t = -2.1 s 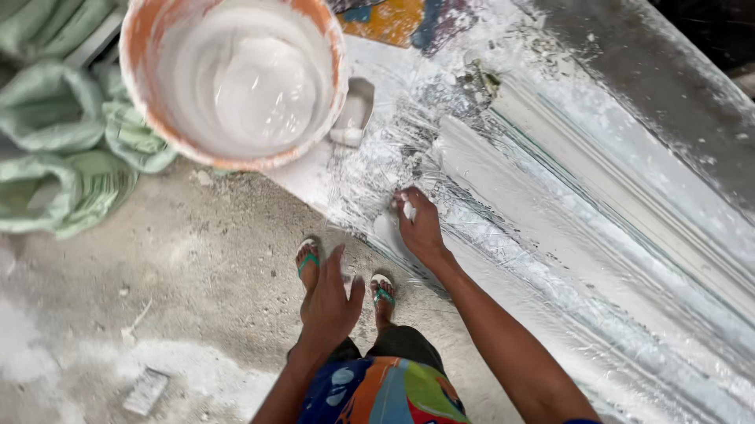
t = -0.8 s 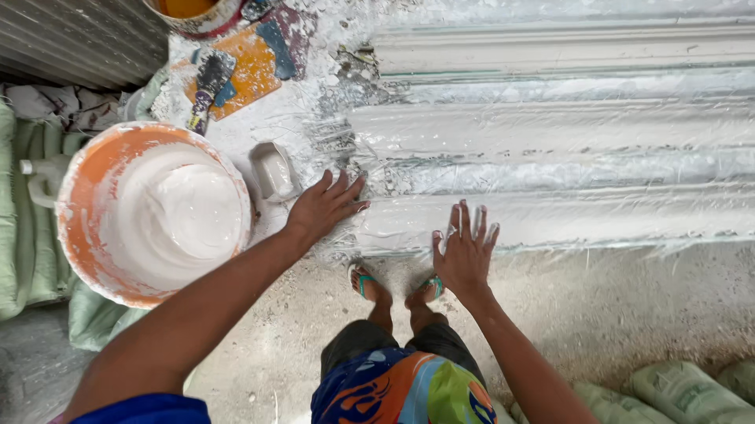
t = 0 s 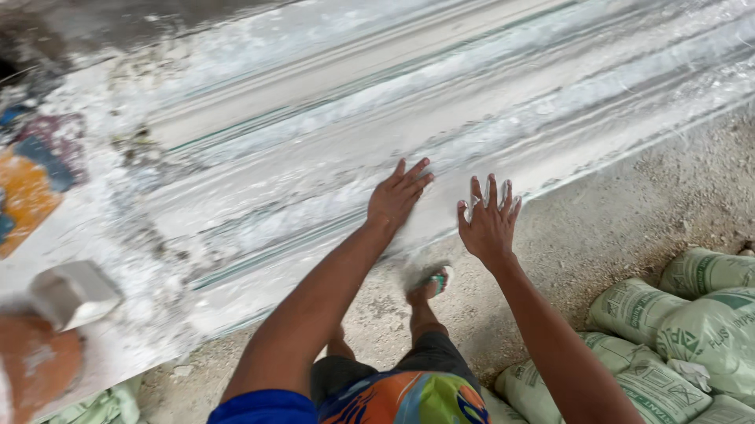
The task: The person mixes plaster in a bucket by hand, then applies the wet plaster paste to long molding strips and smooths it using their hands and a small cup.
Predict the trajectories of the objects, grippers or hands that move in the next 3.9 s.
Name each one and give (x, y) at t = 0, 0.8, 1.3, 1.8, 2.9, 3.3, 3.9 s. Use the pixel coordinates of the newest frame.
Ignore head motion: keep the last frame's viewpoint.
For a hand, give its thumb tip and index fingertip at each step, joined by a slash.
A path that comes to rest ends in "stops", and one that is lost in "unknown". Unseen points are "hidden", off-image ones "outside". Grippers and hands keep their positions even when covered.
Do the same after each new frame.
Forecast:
left hand: (412, 197)/(426, 187) (641, 115)/(640, 108) outside/(754, 56) outside outside outside outside
right hand: (462, 205)/(474, 179) (673, 139)/(682, 118) outside outside outside outside outside

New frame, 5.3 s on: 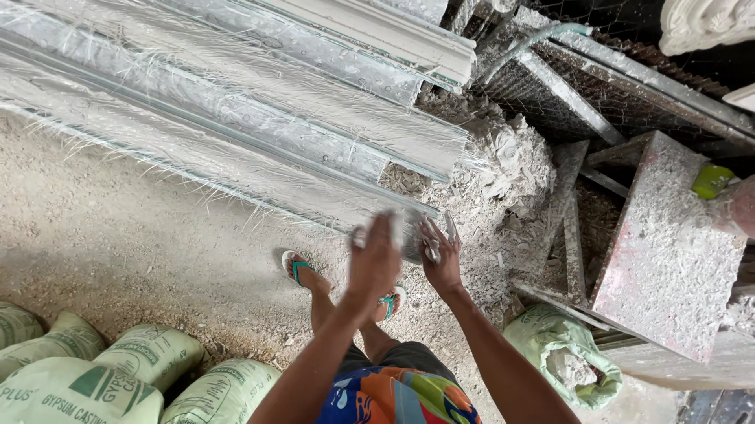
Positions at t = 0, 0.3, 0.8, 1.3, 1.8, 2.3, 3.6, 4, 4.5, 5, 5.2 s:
left hand: (392, 242)/(396, 218) (416, 256)/(415, 234) (412, 277)/(415, 259) (364, 255)/(360, 243) (326, 247)/(322, 231) (182, 186)/(186, 178) outside outside outside outside outside
right hand: (423, 242)/(418, 227) (433, 247)/(427, 227) (425, 239)/(420, 222) (427, 246)/(422, 220) (331, 221)/(317, 187) (195, 156)/(167, 127) outside outside outside outside outside

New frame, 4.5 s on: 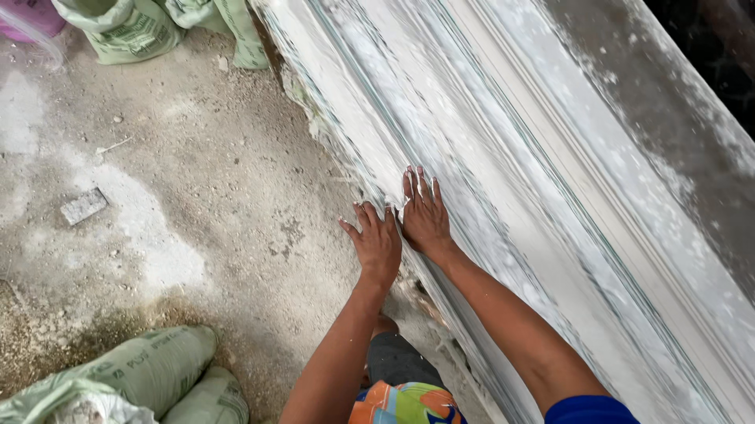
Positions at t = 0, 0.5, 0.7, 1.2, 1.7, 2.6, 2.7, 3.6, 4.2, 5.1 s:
left hand: (387, 228)/(388, 213) (294, 75)/(296, 70) (266, 23)/(271, 28) (285, 26)/(297, 14) outside outside outside (449, 63)/(458, 70) (394, 20)/(411, 29) (583, 286)/(597, 299)
right hand: (410, 206)/(406, 175) (311, 56)/(310, 29) (282, 19)/outside (322, 69)/(343, 70) outside outside outside (408, 72)/(437, 79) (416, 81)/(446, 96) (571, 338)/(597, 341)

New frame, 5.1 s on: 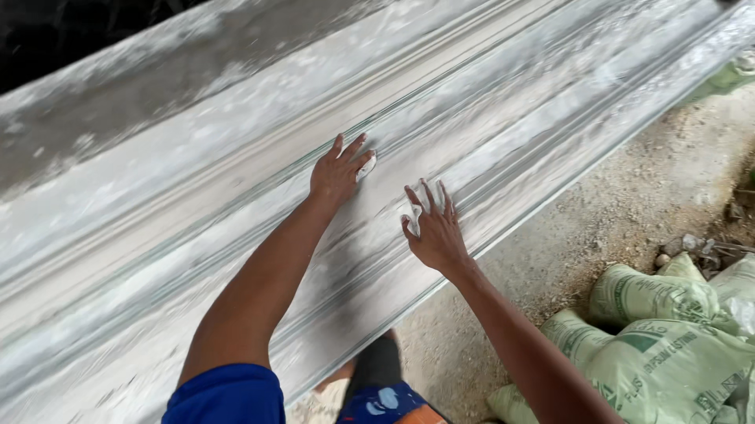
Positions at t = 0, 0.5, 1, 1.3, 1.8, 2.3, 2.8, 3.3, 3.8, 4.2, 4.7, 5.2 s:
left hand: (353, 173)/(365, 156) (496, 86)/(504, 74) (604, 26)/(606, 20) outside outside (601, 33)/(576, 35) outside (685, 1)/outside outside outside outside (700, 10)/(690, 9)
right hand: (404, 218)/(406, 188) (534, 112)/(531, 87) (652, 39)/(653, 18) outside outside outside outside outside outside outside outside outside

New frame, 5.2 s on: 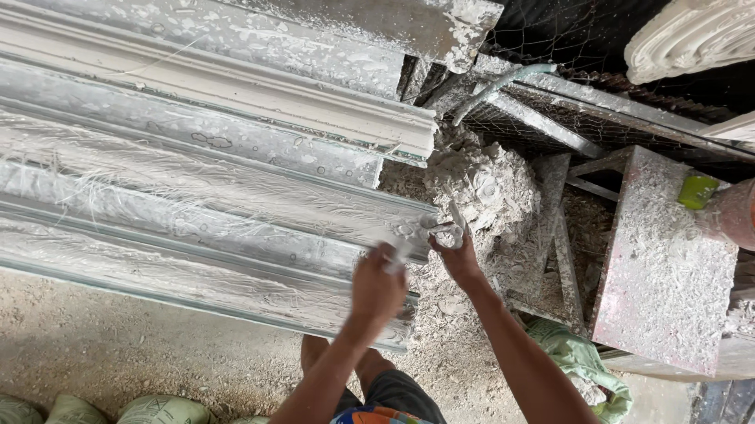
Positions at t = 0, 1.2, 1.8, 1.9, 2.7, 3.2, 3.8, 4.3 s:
left hand: (394, 263)/(391, 254) (238, 232)/(238, 224) (15, 152)/(23, 151) outside outside outside outside outside
right hand: (417, 230)/(438, 219) (240, 201)/(229, 183) (17, 145)/outside outside (12, 145)/(6, 111) outside outside outside

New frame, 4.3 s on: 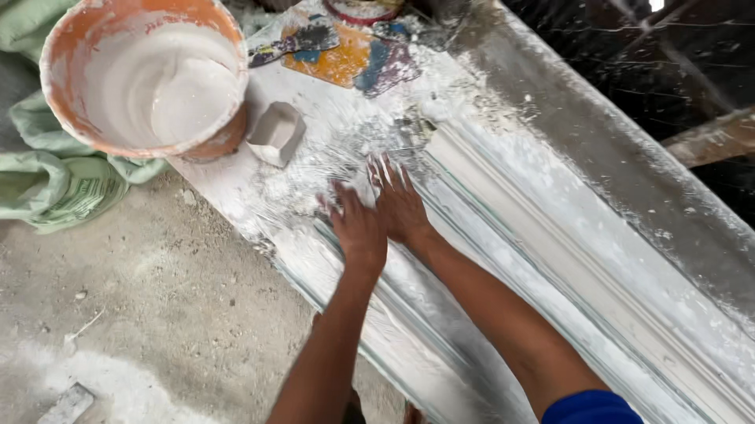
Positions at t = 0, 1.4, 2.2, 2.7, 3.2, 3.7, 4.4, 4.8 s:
left hand: (371, 219)/(358, 210) (424, 266)/(412, 249) outside outside outside outside outside outside
right hand: (371, 211)/(375, 181) (437, 269)/(461, 250) outside outside outside outside outside outside

